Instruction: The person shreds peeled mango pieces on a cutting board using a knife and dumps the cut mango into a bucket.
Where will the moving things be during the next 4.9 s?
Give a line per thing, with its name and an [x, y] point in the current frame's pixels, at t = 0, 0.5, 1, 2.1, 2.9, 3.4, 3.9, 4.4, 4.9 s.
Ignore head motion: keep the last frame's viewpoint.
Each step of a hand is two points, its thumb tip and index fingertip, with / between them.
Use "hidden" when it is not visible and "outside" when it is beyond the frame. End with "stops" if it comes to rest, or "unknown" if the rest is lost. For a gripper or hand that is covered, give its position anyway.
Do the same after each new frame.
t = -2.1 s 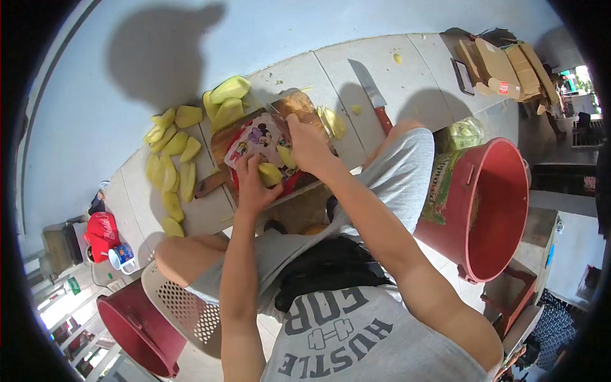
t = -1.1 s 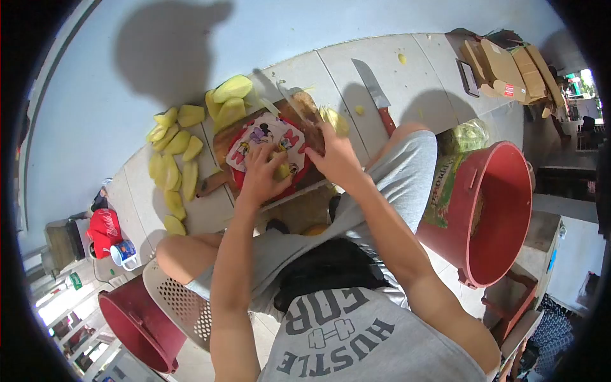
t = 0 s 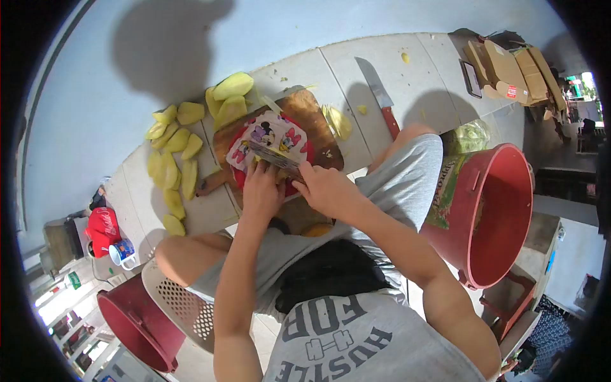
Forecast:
crinkle-blade knife with brown handle: [280, 159] [275, 161] [281, 159] [283, 168] [279, 170] stops
left hand: [279, 181]/[278, 162] [279, 184]/[279, 165] [277, 179]/[279, 165] [278, 182]/[275, 169] stops

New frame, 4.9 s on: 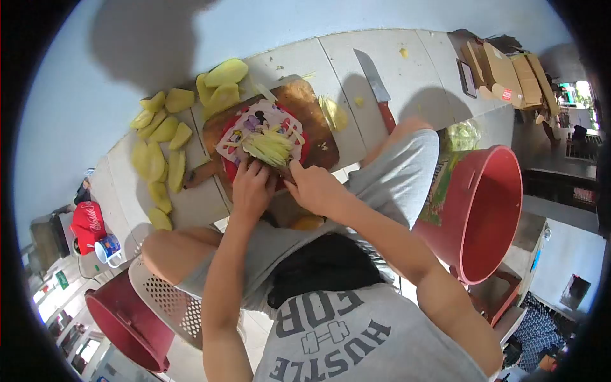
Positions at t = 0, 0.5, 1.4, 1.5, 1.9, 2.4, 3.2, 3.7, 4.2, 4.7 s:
crinkle-blade knife with brown handle: [274, 166] [273, 169] [276, 173] [274, 175] [274, 173] [273, 175] stops
left hand: [271, 175]/[269, 166] [272, 181]/[271, 170] [268, 184]/[268, 172] [267, 183]/[267, 172] [265, 181]/[266, 168] [264, 181]/[264, 171] [260, 179]/[260, 168] [260, 182]/[260, 173] [256, 177]/[257, 168] [256, 177]/[255, 171]
right hand: [287, 181]/[298, 171] [289, 186]/[299, 176] [290, 193]/[302, 183] [290, 194]/[301, 183] [287, 190]/[299, 181] [287, 190]/[297, 180] [287, 197]/[299, 187] stops

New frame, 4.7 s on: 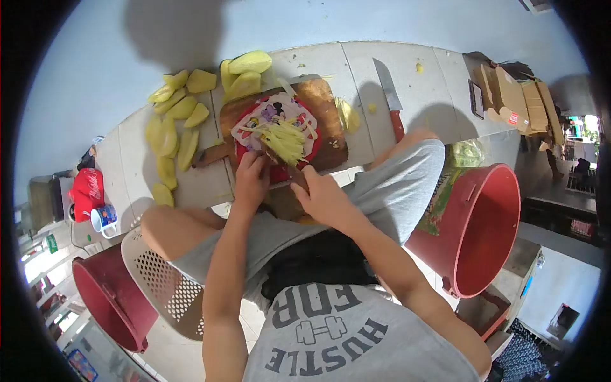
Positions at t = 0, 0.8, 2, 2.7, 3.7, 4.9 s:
crinkle-blade knife with brown handle: [285, 166] [307, 153] [305, 165] [336, 98] [325, 97] [434, 42]
red and white cartoon-print cloth mat: [276, 135] [276, 135] [276, 135] [276, 137] [277, 138] [350, 102]
peeled mango slices: [284, 140] [288, 139] [288, 136] [285, 141] [285, 141] [384, 120]
left hand: [267, 165]/[267, 157] [277, 179]/[292, 162] [270, 157]/[300, 134] [278, 101]/[265, 91] [252, 125]/[241, 125] [316, 103]/[322, 96]
right hand: [295, 186]/[306, 176] [323, 181]/[324, 162] [334, 189]/[329, 172] [338, 145]/[349, 128] [326, 142]/[338, 122] [419, 92]/[439, 71]

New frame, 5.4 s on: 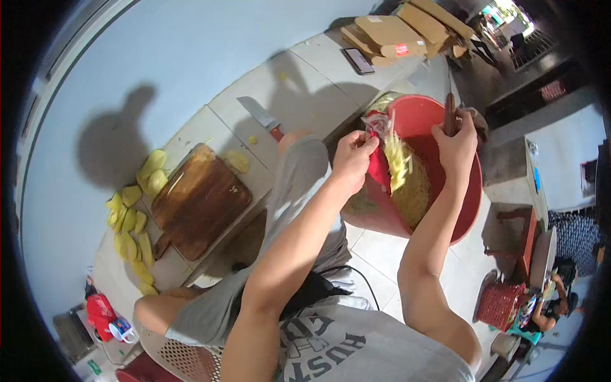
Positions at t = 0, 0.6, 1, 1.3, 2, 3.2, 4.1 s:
crinkle-blade knife with brown handle: [450, 99] [435, 97] [290, 96] [199, 161] [192, 208] [197, 214] [196, 217]
red and white cartoon-print cloth mat: [379, 151] [314, 122] [180, 174] [196, 201] stops
peeled mango piece: [158, 183] [158, 183] [158, 183] [158, 183] [158, 183] [185, 217] [187, 217]
left hand: [377, 136]/[375, 139] [279, 109]/[290, 98] [145, 181]/[148, 174] [153, 240]/[155, 236] [149, 194]/[144, 188] [193, 228]/[185, 217] [196, 227]/[182, 220]
right hand: [438, 125]/[450, 113] [426, 132]/[438, 123] [308, 146]/[320, 125] [222, 189]/[226, 168] [206, 222]/[209, 211] [212, 230]/[219, 221] [210, 232]/[217, 223]

